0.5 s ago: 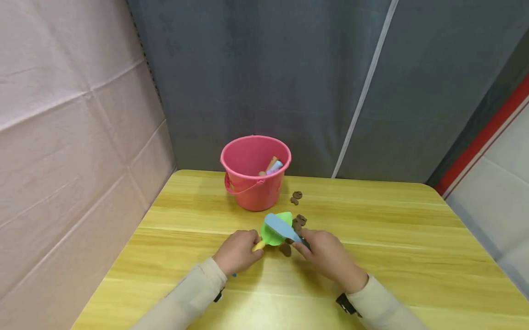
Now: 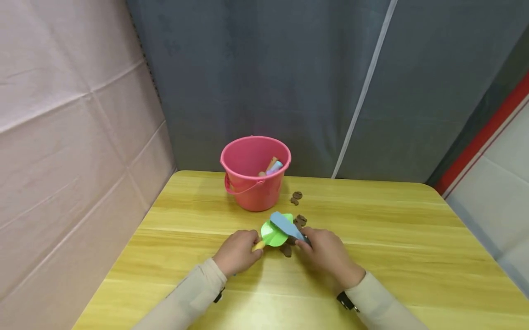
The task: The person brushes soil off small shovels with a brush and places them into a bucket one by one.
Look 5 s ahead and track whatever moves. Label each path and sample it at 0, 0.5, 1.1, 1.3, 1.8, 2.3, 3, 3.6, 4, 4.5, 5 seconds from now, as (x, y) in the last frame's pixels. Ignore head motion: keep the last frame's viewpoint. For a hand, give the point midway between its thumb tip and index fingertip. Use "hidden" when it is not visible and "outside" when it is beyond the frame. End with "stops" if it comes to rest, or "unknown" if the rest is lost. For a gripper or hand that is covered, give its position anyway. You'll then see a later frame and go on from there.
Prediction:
green leaf-shaped shovel with yellow handle: (274, 234) (273, 234) (274, 236) (274, 236) (277, 232) (276, 235) (274, 223) (276, 230) (273, 228) (278, 226) (274, 231)
light blue brush: (288, 227) (293, 222) (291, 227) (299, 219) (278, 237) (297, 220) (311, 214) (311, 213) (292, 219) (279, 234) (291, 226)
brown soil clump: hidden hidden hidden hidden hidden hidden (275, 228) (279, 230) (278, 225) (281, 226) (295, 205)
left hand: (259, 253) (258, 253) (258, 254) (258, 254) (260, 252) (258, 254) (258, 238) (257, 246) (261, 250) (264, 253) (261, 254)
right hand: (301, 246) (305, 242) (303, 245) (309, 237) (293, 255) (308, 238) (321, 231) (320, 231) (305, 240) (293, 253) (303, 246)

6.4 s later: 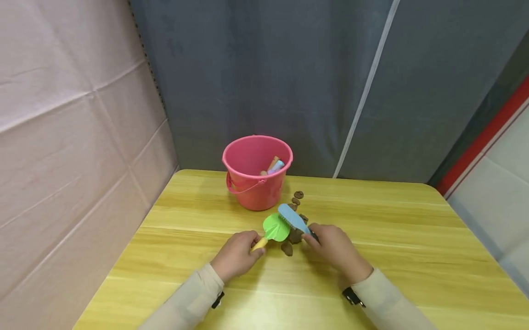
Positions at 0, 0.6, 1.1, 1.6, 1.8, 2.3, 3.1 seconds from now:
light blue brush: (295, 220) (294, 224) (291, 221) (291, 223) (301, 217) (285, 230) hidden

